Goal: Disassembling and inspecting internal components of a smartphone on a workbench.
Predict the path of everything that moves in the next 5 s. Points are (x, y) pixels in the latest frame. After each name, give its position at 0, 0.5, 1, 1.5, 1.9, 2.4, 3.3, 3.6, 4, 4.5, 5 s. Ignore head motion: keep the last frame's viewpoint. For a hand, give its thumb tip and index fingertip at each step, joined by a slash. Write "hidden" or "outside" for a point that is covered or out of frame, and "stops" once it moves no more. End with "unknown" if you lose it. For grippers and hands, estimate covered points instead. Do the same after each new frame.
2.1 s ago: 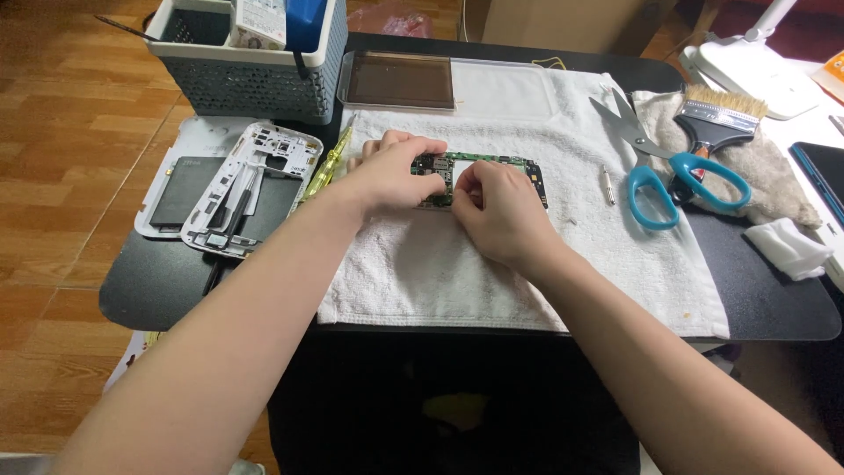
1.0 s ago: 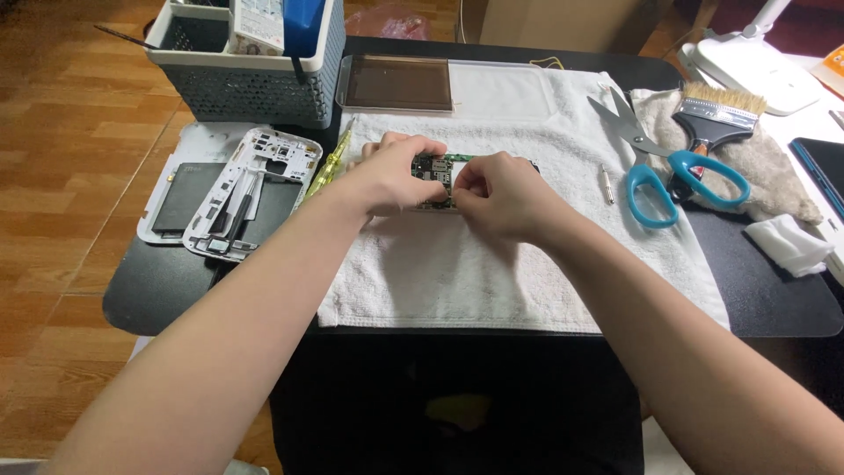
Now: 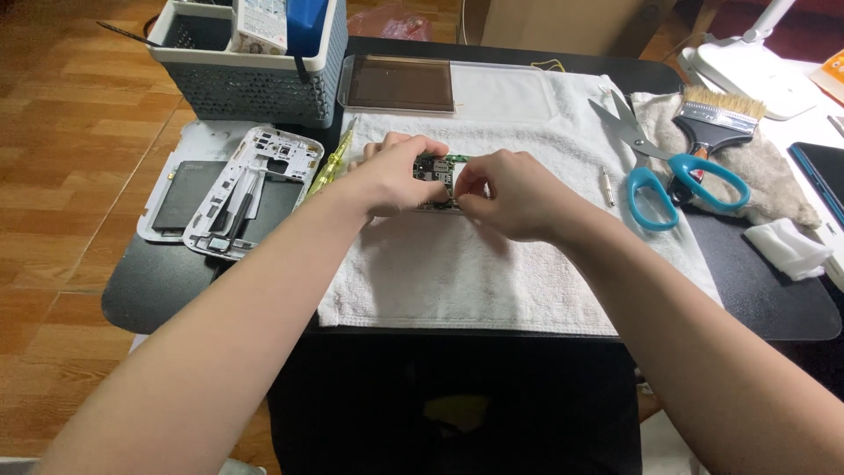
left hand: (458, 195)/(443, 153) (453, 197)/(443, 154) (453, 199)/(444, 156) (450, 199)/(443, 156) (447, 198)/(442, 156) (449, 198)/(444, 155) (444, 213)/(440, 156) (444, 212)/(439, 155) (442, 211)/(440, 154) (442, 211)/(439, 153) (435, 214)/(441, 156)
right hand: (460, 198)/(457, 199) (469, 207)/(464, 201) (466, 207)/(460, 200) (455, 214)/(454, 209) (450, 221)/(445, 213) (465, 222)/(461, 214) (478, 218)/(474, 213) stops

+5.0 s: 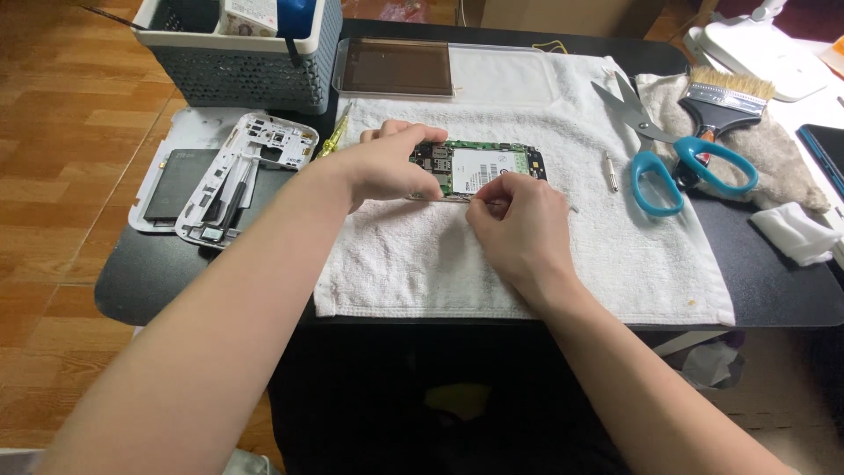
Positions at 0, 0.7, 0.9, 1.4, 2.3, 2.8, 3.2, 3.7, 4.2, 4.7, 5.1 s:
left hand: (432, 202)/(439, 142) (445, 203)/(439, 138) (445, 200)/(439, 138) (455, 192)/(439, 136) (449, 184)/(462, 172) (453, 187)/(455, 188) (447, 195)/(450, 200) (419, 183)/(455, 190) (420, 186)/(450, 190) (425, 186)/(454, 189) (427, 190)/(453, 195)
right hand: (479, 206)/(474, 204) (480, 208)/(476, 205) (480, 209)/(476, 203) (480, 210)/(475, 204) (472, 189)/(468, 183) (476, 188)/(474, 185) (464, 201)/(461, 197) (445, 204)/(448, 201) (475, 212)/(477, 207) stops

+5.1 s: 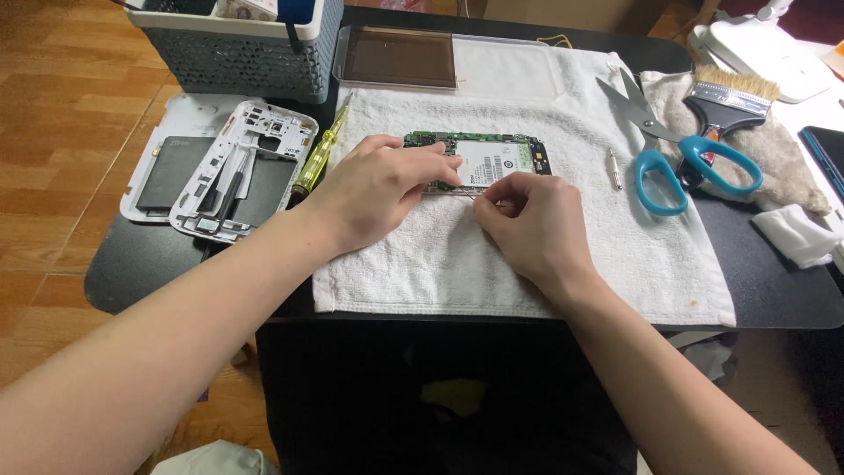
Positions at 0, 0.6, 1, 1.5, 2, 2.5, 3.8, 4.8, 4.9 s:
left hand: (428, 183)/(455, 188) (418, 182)/(452, 172) (420, 192)/(453, 191) (423, 200)/(447, 200) (421, 201)/(448, 198) (423, 199)/(448, 199) (430, 200)/(451, 197) (441, 217)/(467, 194) (441, 218)/(465, 200)
right hand: (478, 207)/(481, 203) (482, 203)/(485, 198) (484, 201)/(484, 200) (484, 202)/(485, 200) (483, 201)/(485, 200) (486, 204)/(487, 201) (490, 202)/(491, 199) (498, 192)/(500, 188) (495, 197)/(499, 195)

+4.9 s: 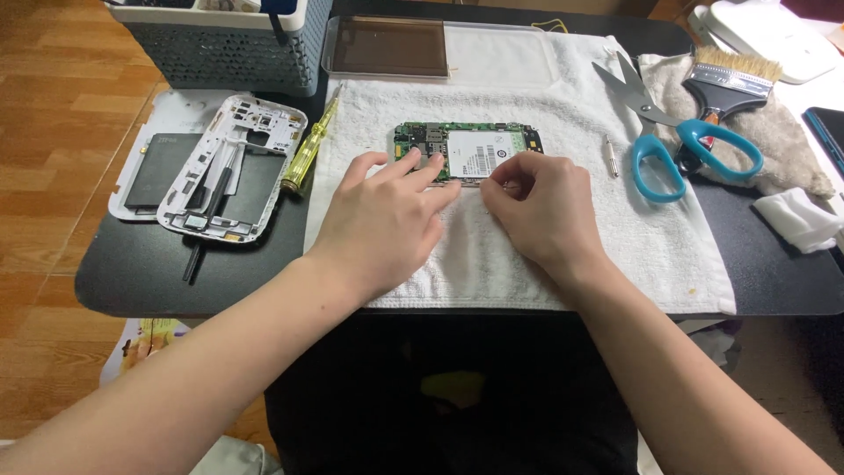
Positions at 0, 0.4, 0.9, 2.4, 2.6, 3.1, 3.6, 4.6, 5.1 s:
left hand: (431, 211)/(457, 191) (425, 208)/(451, 188) (427, 209)/(453, 187) (432, 211)/(456, 186) (431, 211)/(455, 185) (429, 210)/(451, 183) (428, 210)/(447, 173) (432, 218)/(458, 185) (442, 219)/(460, 194)
right hand: (487, 188)/(492, 185) (482, 198)/(487, 196) (486, 189)/(491, 190) (494, 172)/(497, 172) (491, 178)/(499, 179) (492, 186)/(496, 186) (494, 187)/(495, 185) (502, 176)/(505, 171) (504, 177)/(506, 175)

